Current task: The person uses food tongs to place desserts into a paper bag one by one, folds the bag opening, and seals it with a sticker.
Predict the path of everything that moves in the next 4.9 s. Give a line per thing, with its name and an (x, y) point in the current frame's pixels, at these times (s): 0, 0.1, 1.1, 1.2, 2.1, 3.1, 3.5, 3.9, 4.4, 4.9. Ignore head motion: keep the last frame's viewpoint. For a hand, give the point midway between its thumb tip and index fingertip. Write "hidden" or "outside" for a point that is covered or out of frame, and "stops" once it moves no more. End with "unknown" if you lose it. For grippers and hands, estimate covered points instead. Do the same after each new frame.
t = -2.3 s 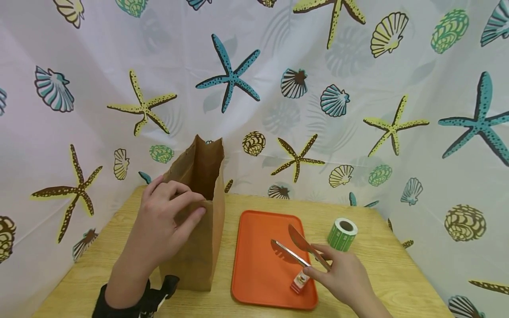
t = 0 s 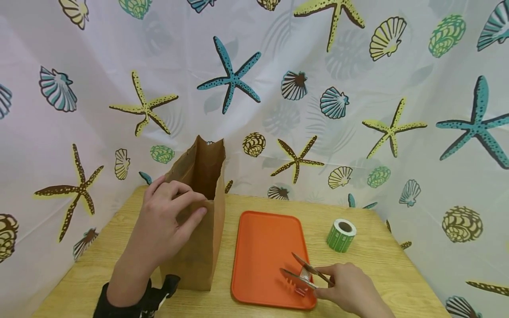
metal food tongs: (311, 276) (311, 276) (316, 270) (316, 269) (316, 255) (308, 233) (305, 227) (297, 217) (296, 210) (289, 196)
red and white cake slice: (303, 283) (303, 282) (303, 270) (303, 269) (301, 252) (290, 230) (285, 221) (276, 209) (273, 201) (263, 185)
right hand: (310, 277) (310, 276) (315, 272) (315, 271) (314, 256) (307, 235) (304, 228) (297, 219) (294, 212) (288, 198)

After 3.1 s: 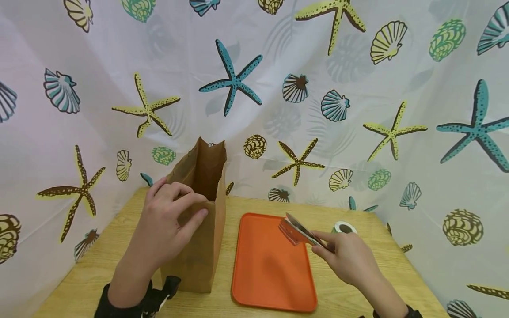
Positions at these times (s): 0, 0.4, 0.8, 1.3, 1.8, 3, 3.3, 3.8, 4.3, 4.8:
metal food tongs: (309, 235) (306, 228) (298, 219) (297, 212) (290, 198) (251, 177) (238, 178) (223, 181) (233, 178) (248, 182)
red and white cake slice: (291, 231) (287, 222) (278, 211) (275, 203) (265, 187) (221, 163) (207, 164) (197, 172) hidden hidden
right hand: (308, 237) (305, 230) (298, 221) (295, 214) (289, 200) (255, 184) (240, 183) (228, 187) (235, 183) (249, 185)

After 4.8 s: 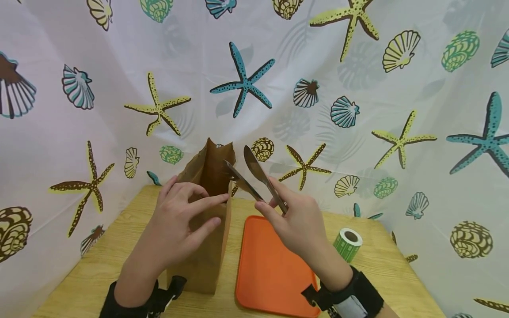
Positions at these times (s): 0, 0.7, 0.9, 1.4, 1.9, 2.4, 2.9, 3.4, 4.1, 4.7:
metal food tongs: (259, 185) (286, 188) (291, 190) (304, 200) (316, 214) (331, 231) (341, 247) (349, 262) (354, 273) (354, 276)
right hand: (261, 188) (277, 192) (281, 193) (290, 201) (301, 214) (313, 229) (325, 243) (336, 258) (341, 268) (343, 271)

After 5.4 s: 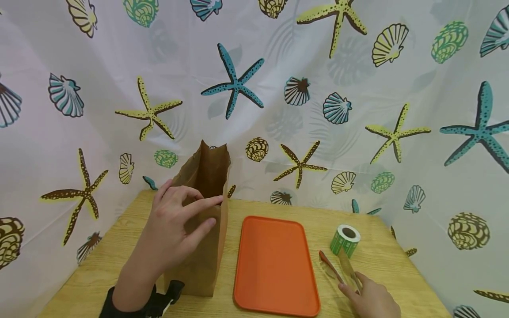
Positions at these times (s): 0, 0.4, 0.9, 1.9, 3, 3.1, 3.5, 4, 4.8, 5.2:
brown paper bag: (199, 223) (199, 223) (198, 224) (198, 222) (208, 221) (208, 222) (205, 221) (198, 223) (188, 227) (186, 229)
left hand: (222, 207) (221, 207) (220, 204) (194, 183) (213, 196) (212, 197) (199, 195) (174, 191) (148, 194) (133, 202)
right hand: (343, 274) (342, 277) (342, 261) (300, 220) (262, 209) (258, 207) (241, 196) (245, 190) (242, 181) (233, 187)

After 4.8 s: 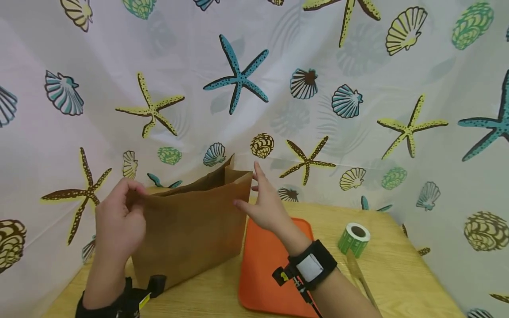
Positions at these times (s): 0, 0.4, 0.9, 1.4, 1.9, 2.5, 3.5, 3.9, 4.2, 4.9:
left hand: (149, 195) (134, 203) (138, 190) (187, 185) (191, 202) (194, 215) (238, 211) (228, 207) (222, 204) (202, 199)
right hand: (246, 179) (237, 186) (234, 200) (228, 210) (241, 205) (240, 206) (239, 216) (239, 212) stops

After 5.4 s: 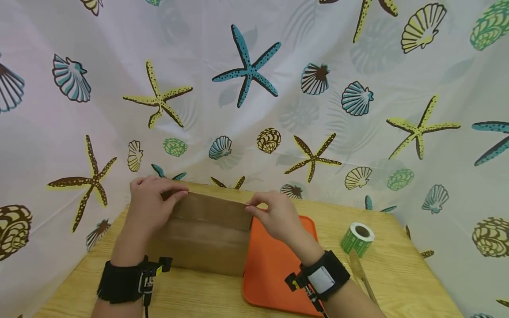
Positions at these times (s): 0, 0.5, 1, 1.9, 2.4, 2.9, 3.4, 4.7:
left hand: (193, 189) (163, 184) (156, 181) (170, 179) (258, 209) (349, 236) (351, 229) (358, 241)
right hand: (248, 206) (248, 207) (249, 208) (343, 199) (364, 212) (381, 224) (372, 234) (365, 243)

